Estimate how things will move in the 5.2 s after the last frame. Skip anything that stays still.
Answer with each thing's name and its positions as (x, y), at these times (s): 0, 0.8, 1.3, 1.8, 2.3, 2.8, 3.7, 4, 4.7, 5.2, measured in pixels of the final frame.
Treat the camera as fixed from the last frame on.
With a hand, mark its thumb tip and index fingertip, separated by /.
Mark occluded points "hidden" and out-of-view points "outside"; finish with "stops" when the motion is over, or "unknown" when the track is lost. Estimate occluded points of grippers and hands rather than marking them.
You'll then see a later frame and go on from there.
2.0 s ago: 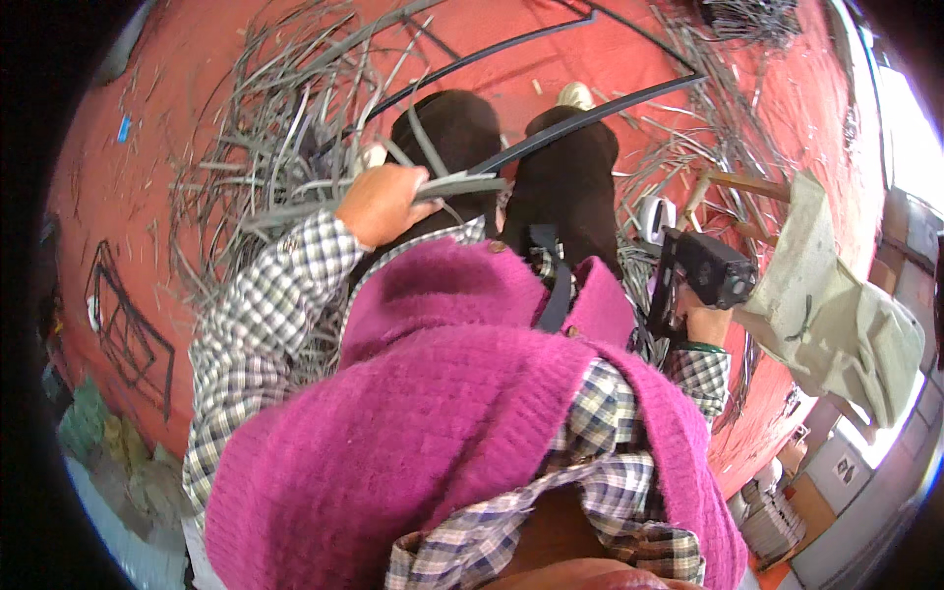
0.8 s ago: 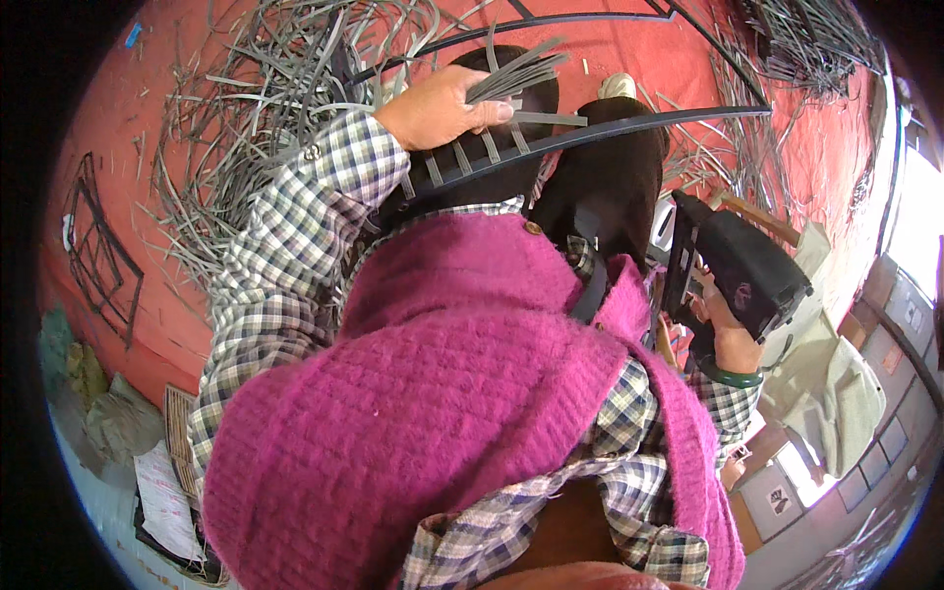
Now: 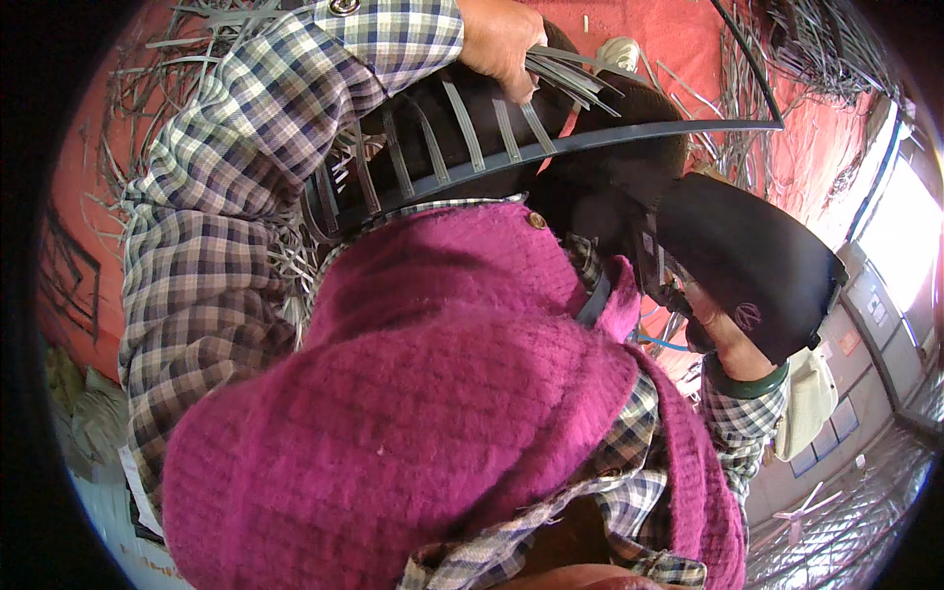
black pneumatic staple gun: (735, 263) (694, 228) (689, 233) (690, 217) (696, 221) (678, 210) (746, 256) (748, 256) (724, 252) (706, 231)
bundle of grey plastic strips: (558, 71) (571, 102) (575, 108) (572, 111) (571, 112) (569, 107) (611, 94) (625, 91) (610, 137) (605, 141)
left hand: (521, 98)/(504, 79) (529, 125)/(519, 108) (533, 132)/(524, 119) (529, 131)/(519, 117) (527, 132)/(515, 121) (525, 132)/(515, 116) (686, 43)/(653, 54) (612, 116)/(596, 113) (563, 156)/(550, 139) (562, 156)/(553, 142)
right hand: (695, 289)/(707, 250) (674, 293)/(673, 236) (670, 298)/(665, 256) (669, 283)/(675, 230) (670, 288)/(675, 230) (663, 281)/(654, 229) (728, 286)/(727, 250) (715, 294)/(723, 249) (698, 303)/(702, 262) (687, 299)/(684, 257)

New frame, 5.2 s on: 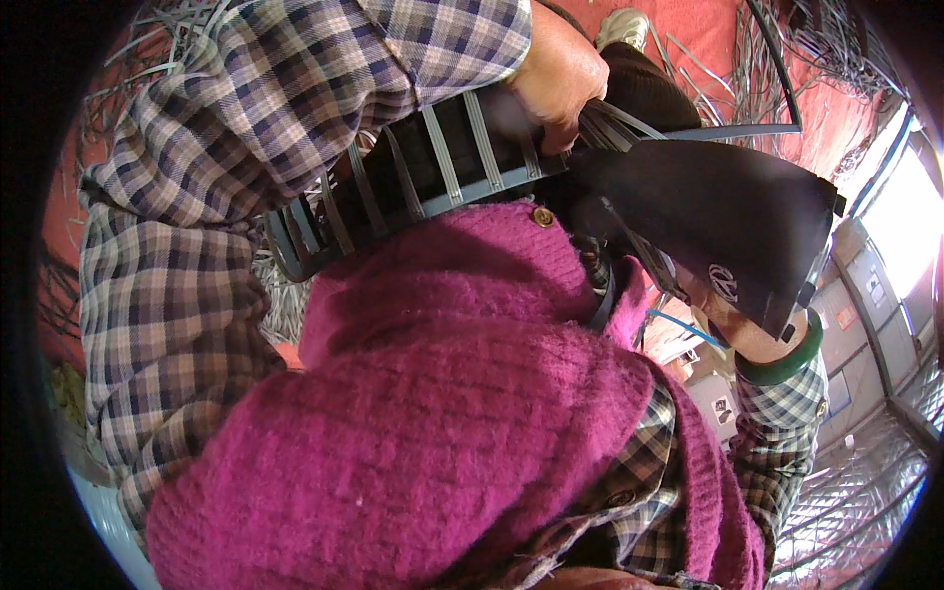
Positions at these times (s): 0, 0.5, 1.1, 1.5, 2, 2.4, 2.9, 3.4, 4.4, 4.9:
black pneumatic staple gun: (714, 221) (697, 198) (751, 237) (746, 236) (745, 238) (743, 243) (745, 244) (732, 239) (736, 226) (757, 229)
bundle of grey plastic strips: (605, 124) (597, 122) (632, 58) (618, 64) (617, 61) (617, 86) (607, 80) (606, 90) (590, 95) (648, 13)
left hand: (558, 142)/(547, 126) (546, 137)/(541, 130) (626, 87)/(617, 105) (614, 101)/(603, 104) (593, 110)/(597, 96) (587, 116)/(577, 112) (570, 111)/(555, 82) (566, 117)/(554, 96) (553, 137)/(550, 120) (621, 38)/(599, 37)
right hand: (693, 291)/(691, 249) (680, 266)/(684, 222) (725, 283)/(730, 225) (704, 291)/(720, 232) (701, 287)/(722, 233) (700, 297)/(723, 237) (712, 285)/(718, 233) (704, 282)/(707, 239) (699, 279)/(707, 221) (715, 268)/(725, 222)

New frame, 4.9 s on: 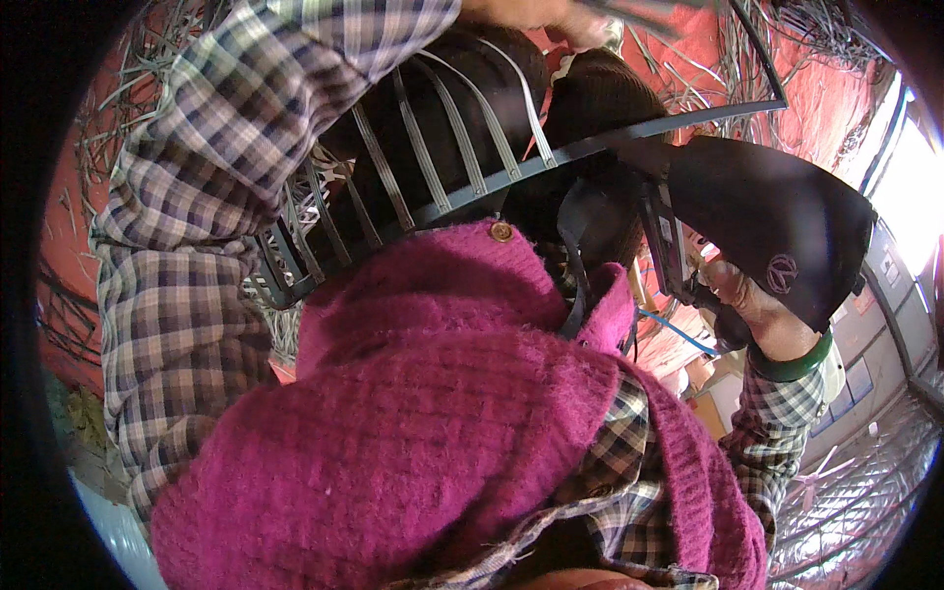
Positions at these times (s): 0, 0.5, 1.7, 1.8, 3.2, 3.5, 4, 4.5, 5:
black pneumatic staple gun: (755, 221) (753, 238) (720, 226) (731, 226) (746, 239) (737, 231) (728, 225) (760, 229) (764, 240)
bundle of grey plastic strips: (627, 15) (626, 116) (633, 129) (634, 119) (621, 84) (622, 88) (625, 105) (641, 39) (636, 59)
left hand: (602, 44)/(582, 44) (571, 138)/(562, 126) (585, 165)/(571, 163) (592, 150)/(577, 147) (588, 126)/(564, 111) (595, 130)/(575, 113) (593, 144)/(579, 125) (643, 73)/(628, 86) (638, 91)/(620, 99)
right hand: (716, 264)/(722, 218) (713, 281)/(718, 232) (726, 283)/(713, 234) (729, 276)/(714, 231) (709, 291)/(716, 248) (703, 298)/(713, 251) (708, 293)/(711, 255) (722, 276)/(732, 229) (729, 274)/(742, 224)

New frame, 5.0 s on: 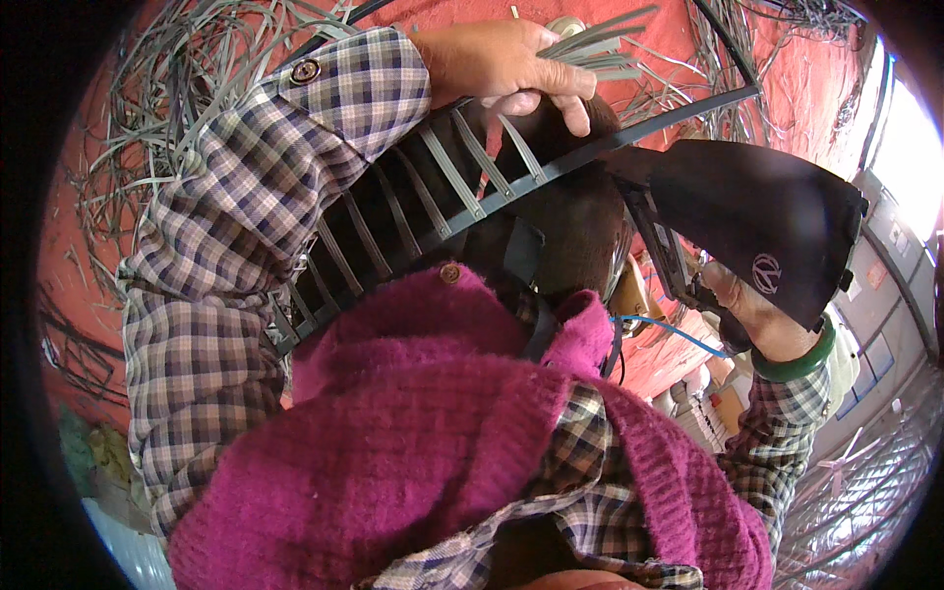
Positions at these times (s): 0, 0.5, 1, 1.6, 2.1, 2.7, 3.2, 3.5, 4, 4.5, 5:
black pneumatic staple gun: (746, 224) (745, 233) (737, 230) (715, 220) (727, 218) (735, 220) stops
dark metal frame: (460, 221) (460, 221) (460, 221) (460, 221) (460, 221) (460, 221) (460, 221) (446, 205) (466, 223) stops
bundle of grey plastic strips: (581, 53) (581, 78) (587, 97) (586, 109) (600, 51) (563, 49) (559, 46) (568, 59) (578, 68) (578, 69) (594, 85)
left hand: (586, 85)/(575, 98) (561, 124)/(535, 110) (557, 140)/(538, 119) (559, 148)/(547, 127) (604, 86)/(578, 95) (564, 87)/(559, 87) (568, 93)/(568, 86) (565, 105)/(554, 89) (571, 108)/(568, 100) (573, 113)/(552, 114) (556, 116)/(536, 104)
right hand: (713, 267)/(720, 210) (711, 273)/(717, 217) (707, 280)/(714, 225) (701, 286)/(700, 238) (701, 277)/(711, 225) (703, 268)/(712, 216) (711, 260)/(720, 204) (706, 264)/(717, 203) (716, 268)/(723, 207) (709, 265)/(725, 202) (709, 272)/(726, 203)

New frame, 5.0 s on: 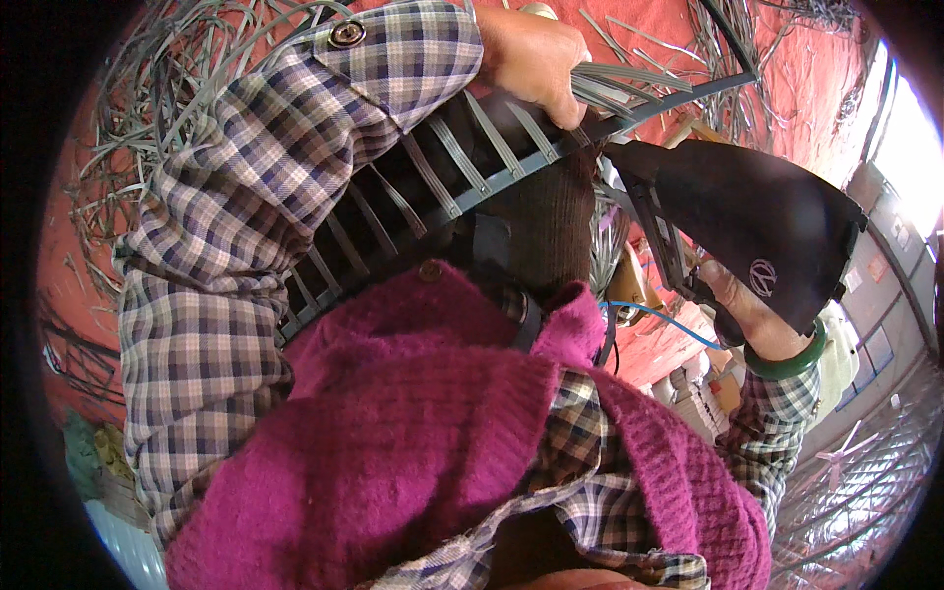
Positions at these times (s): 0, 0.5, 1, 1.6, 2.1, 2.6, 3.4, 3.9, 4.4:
black pneumatic staple gun: (743, 226) (729, 225) (717, 216) (753, 231) (759, 239) (762, 236) (758, 234) (751, 237) (743, 236)
bundle of grey plastic strips: (605, 86) (616, 112) (620, 121) (627, 42) (613, 70) (603, 66) (613, 73) (620, 87) (615, 93)
left hand: (567, 115)/(546, 101) (578, 139)/(555, 116) (593, 144)/(574, 136) (635, 77)/(617, 86) (586, 111)/(588, 93) (589, 112)/(577, 99) (583, 110)/(571, 86) (588, 118)/(567, 82) (583, 129)/(566, 106)
right hand: (710, 272)/(729, 207) (706, 265)/(706, 229) (701, 278)/(702, 242) (723, 269)/(736, 229) (723, 279)/(738, 225) (737, 264)/(745, 224) (724, 271)/(737, 224) (716, 285)/(727, 236) (713, 288)/(721, 241)

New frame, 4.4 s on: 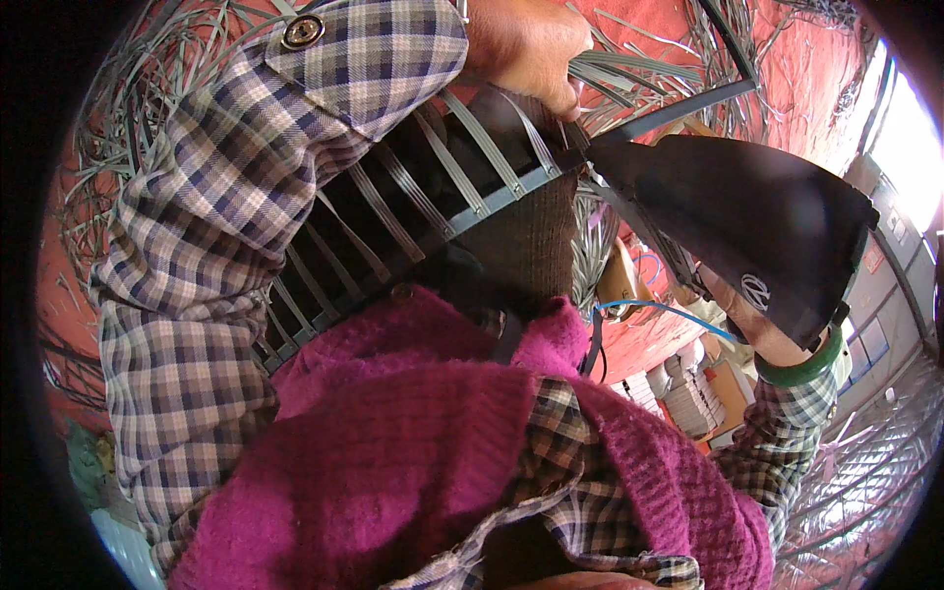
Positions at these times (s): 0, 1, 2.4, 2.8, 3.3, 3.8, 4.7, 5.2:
black pneumatic staple gun: (746, 226) (755, 234) (766, 243) (780, 248) (768, 247) (747, 242) (766, 245) (773, 246)
bundle of grey plastic strips: (602, 72) (612, 75) (640, 79) (648, 90) (649, 95) (645, 120) (642, 66) (638, 36)
left hand: (567, 112)/(548, 88) (554, 102)/(537, 76) (603, 110)/(577, 89) (600, 117)/(593, 101) (592, 109)/(586, 95) (591, 134)/(588, 121) (716, 2)/(700, 22) (644, 59)/(632, 90)
right hand: (714, 283)/(722, 232) (732, 275)/(738, 230) (726, 298)/(746, 236) (730, 295)/(748, 238) (727, 292)/(738, 243) (718, 291)/(722, 254) (740, 281)/(751, 230) (738, 288)/(755, 241)

